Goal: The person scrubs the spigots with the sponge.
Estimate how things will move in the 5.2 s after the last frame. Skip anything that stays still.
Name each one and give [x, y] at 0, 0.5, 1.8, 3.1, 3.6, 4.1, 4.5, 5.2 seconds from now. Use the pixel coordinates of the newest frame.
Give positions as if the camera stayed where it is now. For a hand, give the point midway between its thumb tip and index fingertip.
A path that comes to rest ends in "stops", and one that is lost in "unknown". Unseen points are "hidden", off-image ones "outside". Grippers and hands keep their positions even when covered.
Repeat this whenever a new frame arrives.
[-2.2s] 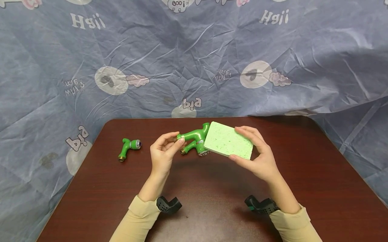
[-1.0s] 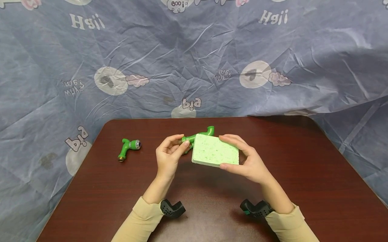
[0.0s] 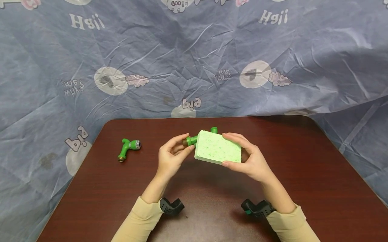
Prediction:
light green sponge: [218, 148] [217, 147] [234, 140] [228, 144] [219, 155] [214, 151] [214, 152] [229, 150]
green spigot with chrome knob: [194, 140] [192, 141] [200, 139] [199, 142] [204, 137] [202, 134] stops
right hand: [228, 151] [226, 150] [246, 145] [238, 148] [228, 158] [222, 155] [223, 156] [239, 152]

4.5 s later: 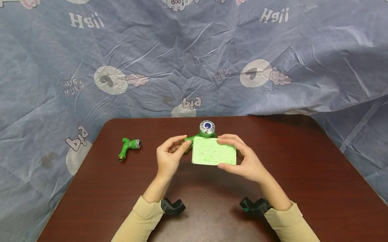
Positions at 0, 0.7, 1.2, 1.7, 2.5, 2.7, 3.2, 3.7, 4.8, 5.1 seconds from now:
light green sponge: [214, 151] [230, 149] [238, 138] [239, 133] [234, 138] [237, 137] [244, 131] stops
green spigot with chrome knob: [204, 134] [201, 134] [205, 138] [204, 138] [201, 135] [200, 135] [180, 125] [169, 122] [168, 136] [169, 137]
left hand: [193, 140] [190, 139] [195, 142] [193, 141] [190, 139] [189, 139] [172, 130] [162, 128] [163, 141] [164, 141]
right hand: [223, 155] [240, 151] [248, 140] [248, 136] [245, 141] [246, 140] [254, 134] stops

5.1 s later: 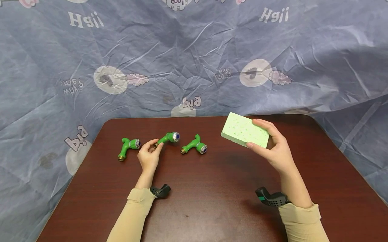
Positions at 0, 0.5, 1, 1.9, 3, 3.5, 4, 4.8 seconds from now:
green spigot with chrome knob: [128, 145] [128, 145] [128, 145] [128, 145] [129, 145] [130, 146] [135, 145] [141, 142]
left hand: [164, 141] [166, 144] [168, 144] [143, 136] [128, 148] [127, 149] [130, 147] [136, 146]

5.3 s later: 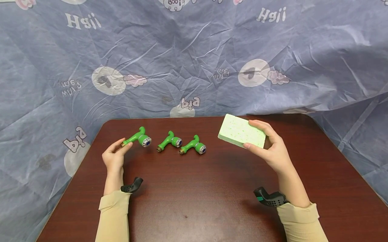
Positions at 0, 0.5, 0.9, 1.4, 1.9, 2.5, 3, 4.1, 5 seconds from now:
light green sponge: [241, 132] [239, 134] [232, 137] [222, 140] [224, 139] [229, 135] [226, 138] [220, 141] [225, 144]
green spigot with chrome knob: [139, 136] [152, 129] [175, 132] [190, 137] [193, 137] [197, 137] [200, 142] [212, 156] [197, 139]
left hand: [132, 141] [143, 133] [164, 135] [179, 139] [182, 137] [186, 141] [190, 143] [200, 149] [187, 141]
right hand: [251, 135] [248, 136] [241, 140] [232, 142] [233, 140] [238, 138] [237, 138] [230, 142] [236, 145]

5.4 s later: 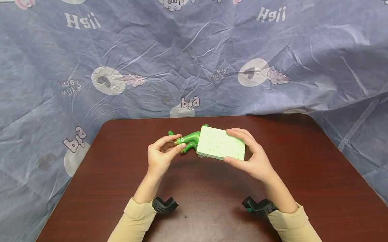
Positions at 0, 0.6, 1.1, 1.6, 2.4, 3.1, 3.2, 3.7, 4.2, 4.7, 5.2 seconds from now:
light green sponge: [221, 144] [230, 139] [231, 138] [231, 139] [233, 137] [236, 133] [239, 132] [230, 139] [231, 137] [232, 137] [231, 143]
green spigot with chrome knob: [195, 138] [195, 136] [195, 136] [196, 137] [198, 139] [198, 140] [198, 140] [200, 144] [201, 144] [200, 144] [199, 142]
left hand: [186, 140] [183, 139] [183, 139] [183, 139] [187, 142] [189, 144] [189, 144] [194, 148] [195, 147] [194, 147] [190, 144]
right hand: [232, 146] [241, 141] [241, 141] [241, 141] [241, 138] [246, 135] [248, 134] [241, 141] [241, 140] [242, 141] [242, 146]

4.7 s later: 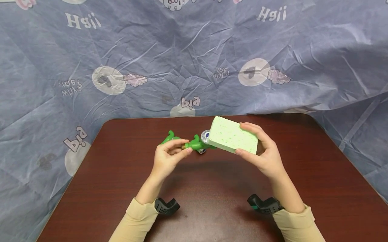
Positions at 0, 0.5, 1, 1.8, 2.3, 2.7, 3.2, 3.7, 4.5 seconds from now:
light green sponge: [233, 136] [232, 143] [229, 148] [223, 156] [223, 157] [235, 148] [233, 143] [233, 140] [232, 137]
left hand: [194, 147] [191, 144] [187, 142] [191, 144] [192, 145] [189, 143] [187, 143] [188, 143] [191, 145]
right hand: [242, 140] [243, 146] [239, 152] [233, 156] [234, 157] [245, 150] [243, 144] [243, 141] [241, 138]

